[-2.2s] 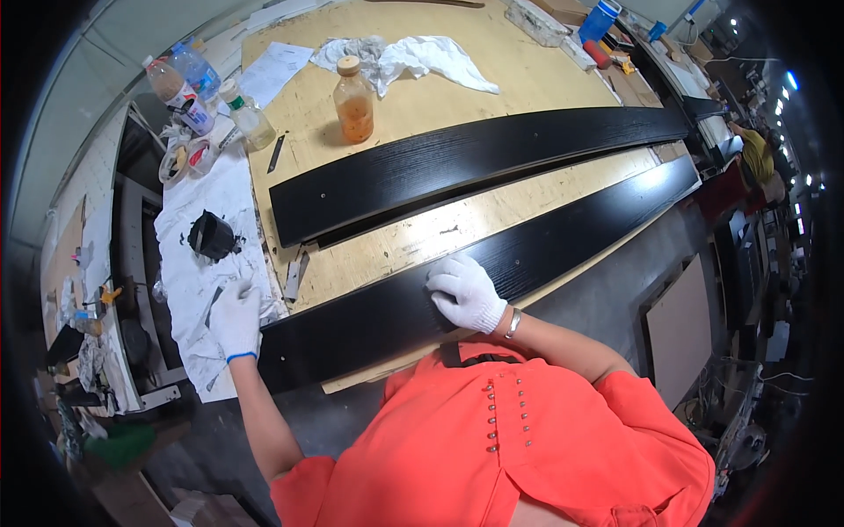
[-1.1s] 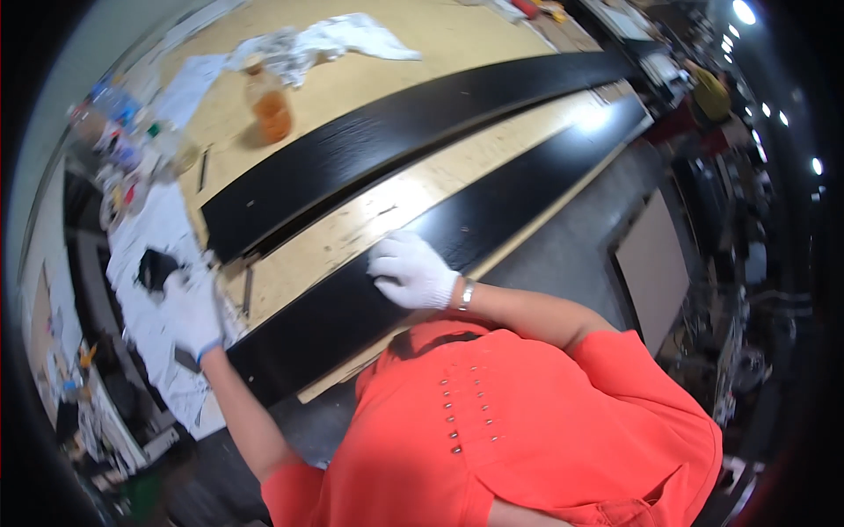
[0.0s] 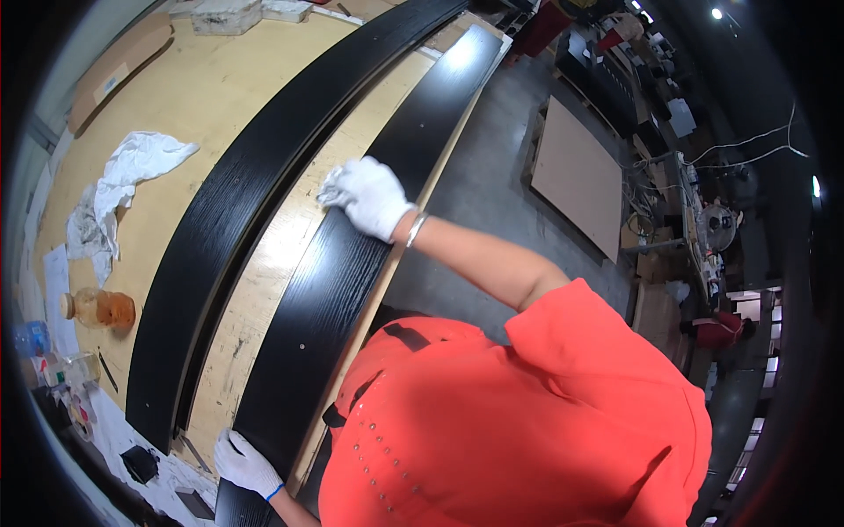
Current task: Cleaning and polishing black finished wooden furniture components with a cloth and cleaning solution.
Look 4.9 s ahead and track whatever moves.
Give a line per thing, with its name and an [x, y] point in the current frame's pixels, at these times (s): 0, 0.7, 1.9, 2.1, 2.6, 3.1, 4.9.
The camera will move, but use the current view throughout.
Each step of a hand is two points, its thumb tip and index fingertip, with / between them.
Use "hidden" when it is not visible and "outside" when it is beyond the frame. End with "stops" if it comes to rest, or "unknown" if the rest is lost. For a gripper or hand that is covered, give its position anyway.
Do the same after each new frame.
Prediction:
small stained white rag: [331, 191] [346, 175] [378, 138] [396, 71] [451, 36] [466, 13] [509, 4]
left hand: [231, 434]/[226, 434] [230, 436]/[226, 442] [345, 243]/[324, 232] [340, 196]/[325, 192] [376, 169]/[353, 164] [391, 135]/[358, 114] [453, 36]/[444, 42]
right hand: [335, 210]/[323, 211] [352, 195]/[336, 195] [404, 233]/[355, 191] [369, 198]/[336, 162] [448, 44]/[447, 46] [415, 59]/[412, 59] [479, 47]/[479, 46]

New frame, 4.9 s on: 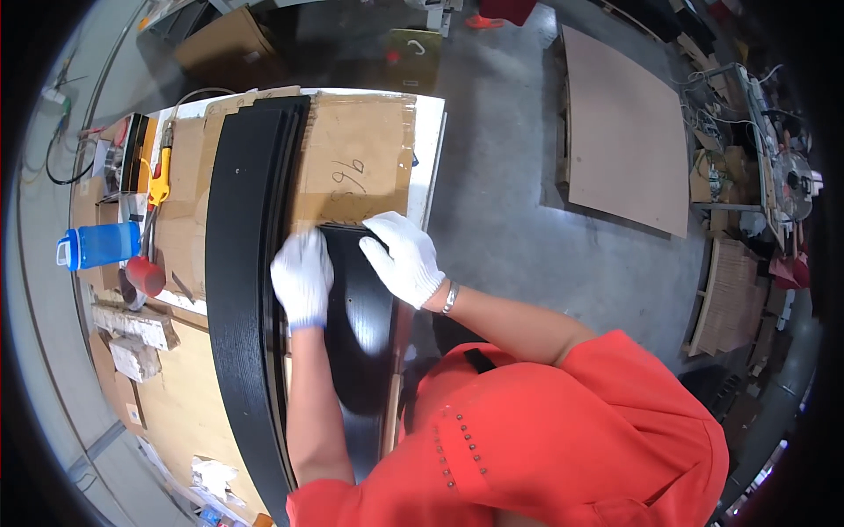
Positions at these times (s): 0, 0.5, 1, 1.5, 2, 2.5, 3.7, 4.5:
small stained white rag: [311, 241] [305, 259] [303, 476] [300, 390] [310, 328] [308, 306] outside [336, 524]
left hand: [316, 235]/[313, 246] [307, 251]/[309, 263] [271, 475]/[266, 467] [296, 390]/[293, 378] [324, 332]/[320, 325] [358, 283]/[347, 271] outside/[335, 524] [344, 519]/[342, 519]
right hand: [367, 241]/[369, 224] [362, 242]/[364, 229] [337, 372]/[334, 354] [349, 437]/[332, 419] [362, 438]/[347, 434] [360, 434]/[353, 429] [364, 410]/[330, 410] [379, 458]/[334, 457]

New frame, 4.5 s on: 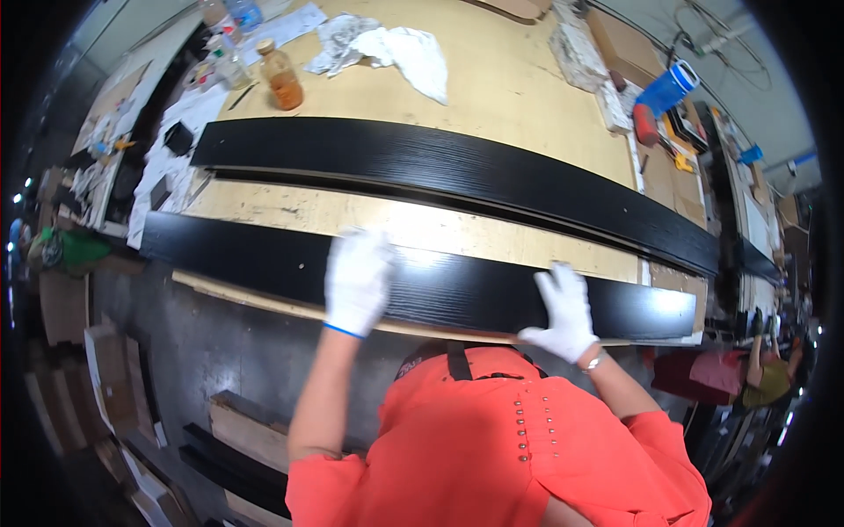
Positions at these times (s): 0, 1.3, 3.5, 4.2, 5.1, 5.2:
small stained white rag: [367, 242] [171, 263] [272, 299] [323, 305] [261, 243] [219, 223]
left hand: [384, 260]/[390, 258] [181, 265]/[182, 259] [284, 299]/[283, 295] [316, 301]/[304, 302] [299, 251]/[298, 236] [241, 225]/[241, 214]
right hand: [530, 326]/[543, 277] [449, 324]/[440, 266] [435, 327]/[428, 267] [419, 321]/[408, 265] stops

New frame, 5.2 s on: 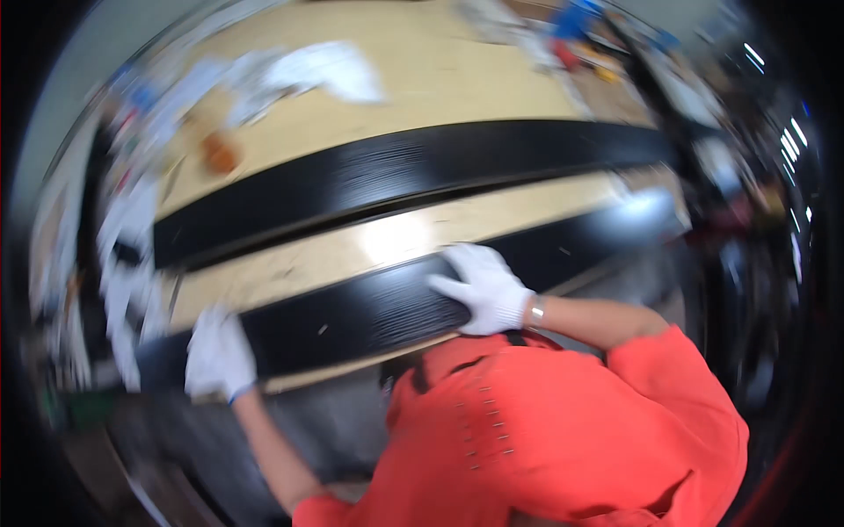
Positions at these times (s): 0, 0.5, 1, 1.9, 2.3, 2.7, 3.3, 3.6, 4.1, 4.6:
long black wooden plank: [415, 299] [452, 287] [448, 281] [387, 238] [400, 224] [446, 207] [494, 250] [431, 283] [421, 279] [356, 292]
small stained white rag: [211, 329] [218, 338] [180, 313] [335, 320] [224, 335] [404, 282] [503, 325] [463, 354] [404, 358] [388, 316]
left hand: [233, 319]/[227, 308] [224, 329]/[216, 321] [194, 311]/[186, 297] [331, 327]/[320, 320] [237, 331]/[226, 328] [427, 281]/[435, 258] [506, 329]/[496, 313] [461, 364]/[441, 352] [414, 375]/[391, 365] [242, 314]/[235, 303]
right hand: [460, 324]/[431, 282] [460, 348]/[426, 308] [463, 327]/[449, 310] [455, 195]/[465, 189] [503, 177]/[517, 175] [510, 158]/[517, 154] [492, 242]/[491, 236] [471, 252]/[476, 249] [459, 244]/[471, 244] [411, 304]/[388, 289]

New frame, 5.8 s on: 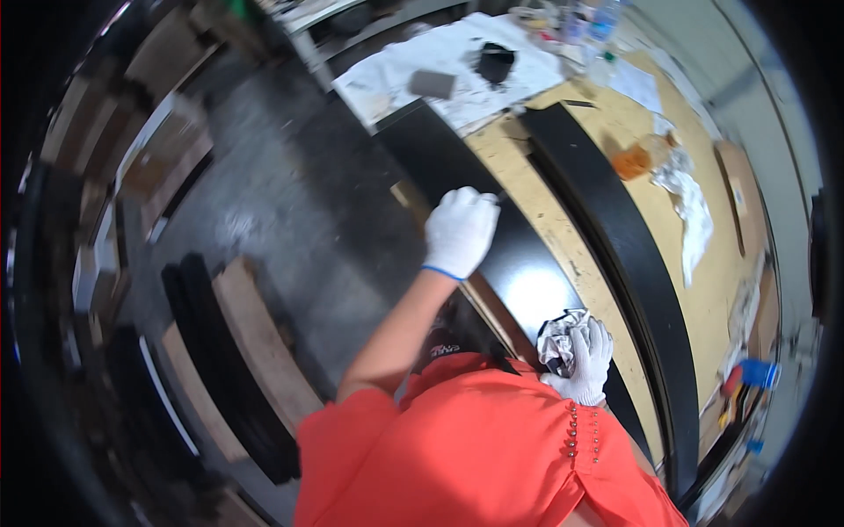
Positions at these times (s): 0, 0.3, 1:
left hand: [492, 208]/[489, 208] [525, 287]/[523, 287] [477, 196]/[460, 199]

